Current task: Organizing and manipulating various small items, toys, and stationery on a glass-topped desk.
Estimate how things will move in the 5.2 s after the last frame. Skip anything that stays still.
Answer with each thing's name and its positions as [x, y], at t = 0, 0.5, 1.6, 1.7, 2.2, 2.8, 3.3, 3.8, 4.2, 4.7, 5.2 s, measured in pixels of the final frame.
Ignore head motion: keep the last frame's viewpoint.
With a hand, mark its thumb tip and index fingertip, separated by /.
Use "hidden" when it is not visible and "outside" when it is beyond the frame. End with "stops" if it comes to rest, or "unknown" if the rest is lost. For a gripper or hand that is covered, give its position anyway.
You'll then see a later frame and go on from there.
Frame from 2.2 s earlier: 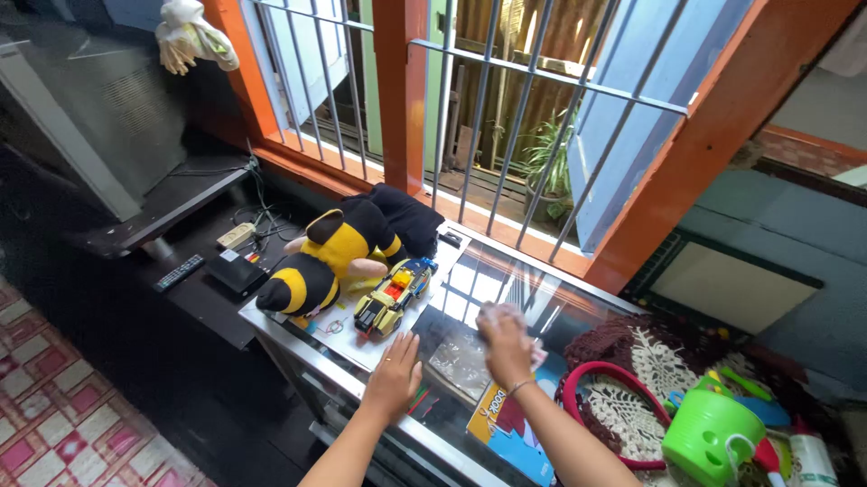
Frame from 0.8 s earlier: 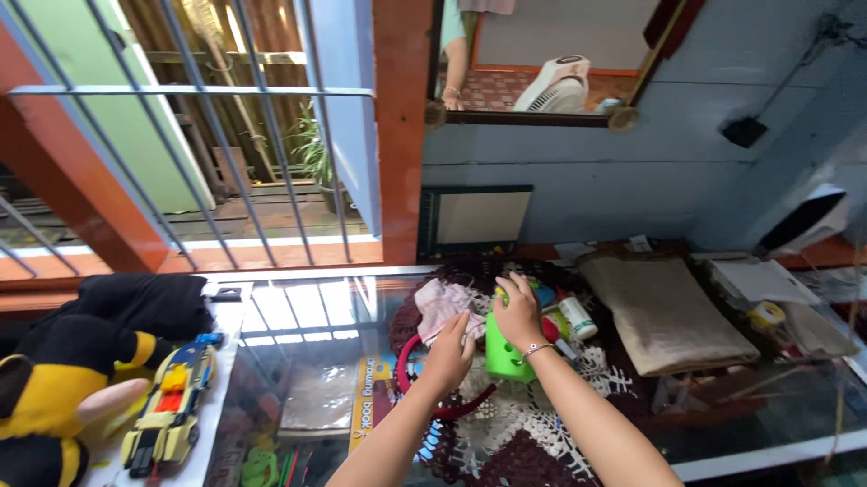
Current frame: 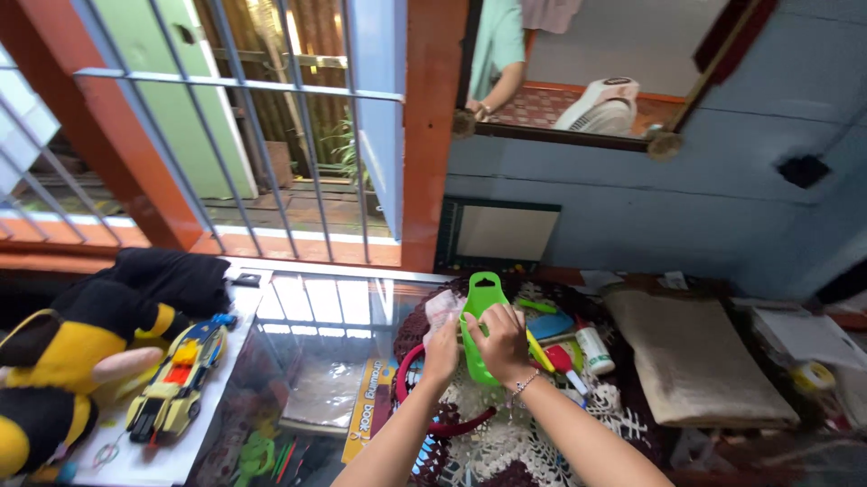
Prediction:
pink checked cloth: [443, 310] [443, 310] [443, 310] [443, 310] [443, 310] [443, 310] [441, 326] [457, 325] [469, 335] stops
green plastic basket: [485, 331] [396, 315] [324, 320] stops
maroon padded headband: [436, 390] [436, 390] [436, 390] [436, 390] [436, 390] [419, 394] [412, 390] [385, 371] [366, 361] [278, 345] [226, 324]
left hand: [451, 320]/[467, 327] [361, 314]/[377, 307] [279, 323]/[279, 307] [277, 320]/[273, 301] [356, 363]/[362, 337] [396, 374]/[399, 347] [385, 364]/[386, 340] [352, 358]/[353, 326] [334, 348]/[333, 316] [250, 316]/[246, 295] [222, 316]/[219, 291]
right hand: [466, 318]/[482, 326] [378, 329]/[387, 326] [282, 358]/[288, 345] [285, 359]/[289, 343] [388, 349]/[389, 339] [421, 382]/[413, 360] [435, 360]/[434, 353] [460, 340]/[464, 336] [386, 325]/[383, 313] [319, 315]/[313, 295] [282, 323]/[284, 301]

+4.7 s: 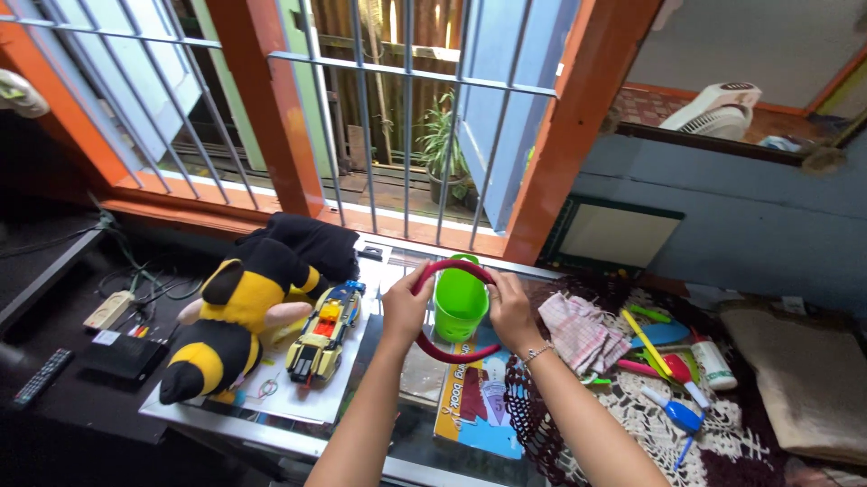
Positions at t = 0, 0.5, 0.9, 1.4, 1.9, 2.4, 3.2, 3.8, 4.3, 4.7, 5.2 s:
maroon padded headband: [457, 308] [409, 284] [412, 282] [413, 280] [410, 280] [414, 281] [418, 284] [425, 276] stops
left hand: [432, 280]/[426, 260] [408, 276]/[408, 253] [411, 268]/[414, 252] [409, 260]/[416, 247] [412, 268]/[414, 240] [424, 266]/[426, 244] [396, 268]/[401, 242] [422, 260]/[439, 239] [423, 260]/[435, 238] [457, 274]/[462, 253] [525, 295]/[531, 264]
right hand: [490, 287]/[487, 268] [445, 291]/[447, 271] [447, 289]/[448, 271] [446, 290]/[449, 275] [443, 295]/[447, 278] [439, 280]/[444, 272] [448, 296]/[447, 275] [454, 280]/[457, 251] [457, 284]/[461, 257] [477, 280]/[480, 259] [544, 306]/[555, 280]

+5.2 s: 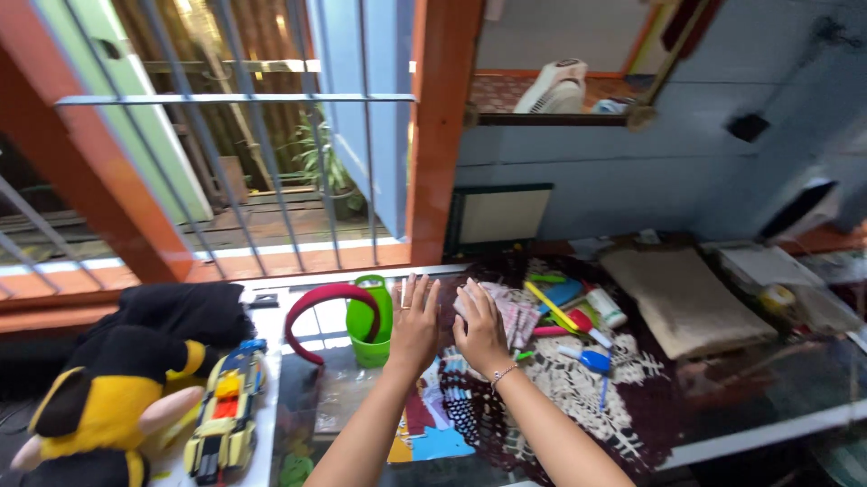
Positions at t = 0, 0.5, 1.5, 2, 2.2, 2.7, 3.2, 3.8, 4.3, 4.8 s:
yellow pen: [551, 307] [551, 307] [548, 302] [538, 300] [517, 304] [476, 291] [395, 304] [386, 308] [374, 312] [374, 312]
left hand: [439, 313]/[435, 281] [507, 343]/[505, 316] [518, 351]/[522, 337] [501, 344]/[511, 324] [486, 334]/[490, 304] [442, 318]/[448, 302] [379, 321]/[383, 310] [378, 324]/[383, 318] [421, 322]/[421, 312] [497, 369]/[502, 363]
right hand: [459, 318]/[462, 289] [534, 330]/[539, 308] [564, 332]/[562, 318] [565, 302]/[567, 297] [546, 288]/[545, 289] [506, 270]/[500, 269] [398, 276]/[399, 272] [376, 306]/[381, 296] [429, 294]/[429, 285] [523, 342]/[515, 332]

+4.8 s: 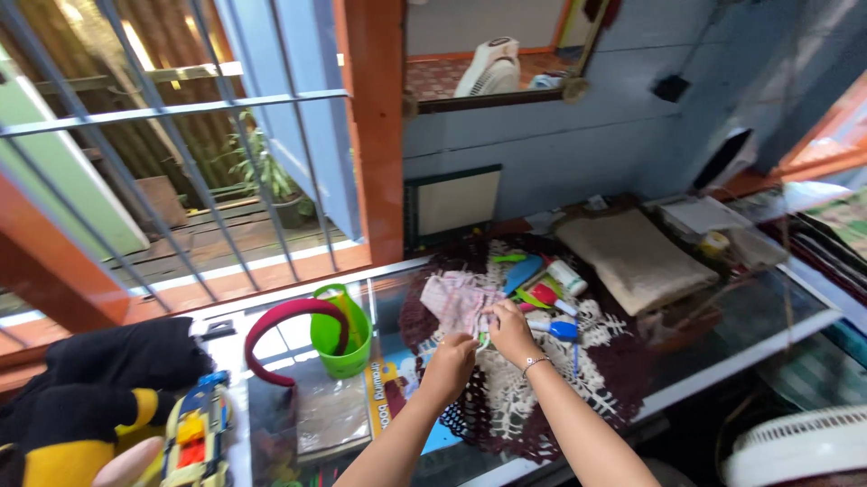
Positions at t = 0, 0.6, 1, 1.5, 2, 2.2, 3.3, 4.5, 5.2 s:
small green clip: [484, 337] [492, 342] [495, 318] [441, 304] [379, 296] [352, 310] [336, 346] hidden hidden
left hand: [473, 351]/[478, 344] [473, 354]/[469, 350] [442, 332]/[439, 325] [435, 316]/[429, 303] [385, 319]/[382, 307] [344, 327]/[346, 324] [304, 356]/[291, 354] [373, 338]/[366, 310] [486, 342]/[484, 312]
right hand: [494, 320]/[485, 312] [500, 346]/[500, 339] [507, 315]/[501, 312] [454, 299]/[448, 296] [392, 294]/[386, 290] [366, 307]/[360, 302] [342, 350]/[332, 344] [382, 316]/[377, 307] [509, 322]/[506, 304]

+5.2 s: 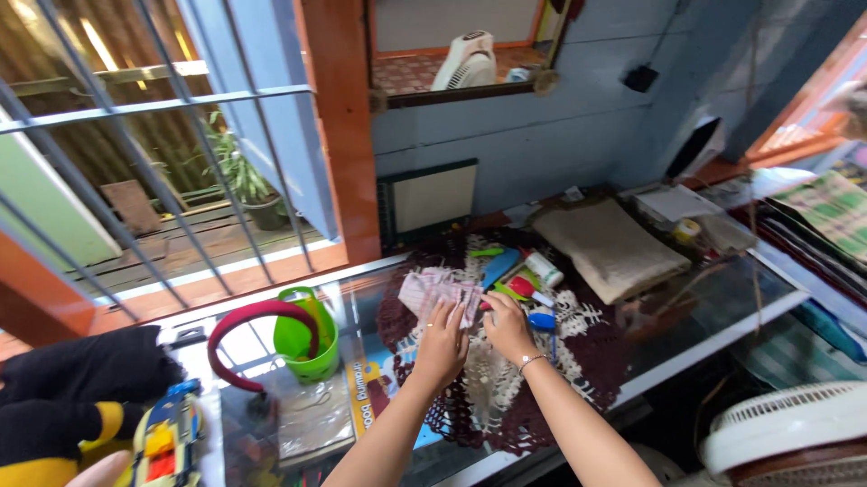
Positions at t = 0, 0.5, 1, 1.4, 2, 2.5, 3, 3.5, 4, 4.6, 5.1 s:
blue gadget with white strap: [542, 321] [536, 323] [535, 321] [497, 306] [398, 286] [334, 307] [324, 323] [318, 340] [313, 356] stops
left hand: [464, 335]/[461, 305] [504, 343]/[504, 320] [514, 345]/[514, 320] [487, 323]/[483, 302] [398, 309]/[382, 285] [320, 326]/[314, 315] [305, 332]/[299, 325] [305, 333]/[301, 324] [355, 323]/[345, 303] [453, 310]/[442, 289] [500, 308]/[494, 287]
right hand: [487, 314]/[484, 296] [540, 328]/[537, 309] [538, 327]/[540, 315] [506, 293]/[504, 286] [402, 273]/[397, 265] [336, 305]/[330, 293] [315, 331]/[306, 317] [319, 331]/[309, 319] [363, 313]/[356, 295] [464, 298]/[460, 277] [512, 295]/[513, 275]

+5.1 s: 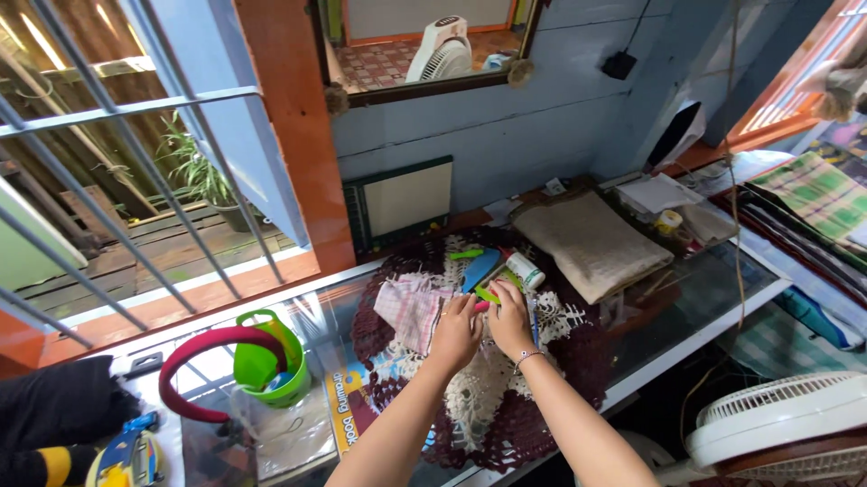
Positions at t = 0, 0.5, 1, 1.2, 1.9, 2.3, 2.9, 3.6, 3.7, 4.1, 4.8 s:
red gadget with white strap: [502, 289] [502, 285] [500, 294] [495, 291] [416, 293] [315, 325] [271, 364] hidden hidden hidden [279, 373]
left hand: [479, 318]/[473, 295] [487, 315]/[482, 290] [480, 317]/[479, 291] [475, 317]/[477, 291] [402, 314]/[401, 290] [295, 351]/[291, 328] [269, 397]/[262, 393] [262, 383]/[263, 382] [260, 382]/[260, 381] [260, 381]/[258, 383] [350, 349]/[343, 321]
right hand: [493, 302]/[492, 280] [500, 300]/[506, 273] [497, 300]/[500, 282] [493, 293]/[496, 277] [411, 290]/[416, 277] [315, 322]/[328, 311] [261, 376]/[268, 357] [267, 384]/[269, 379] [268, 384]/[268, 380] [265, 382]/[257, 373] [359, 342]/[346, 317]

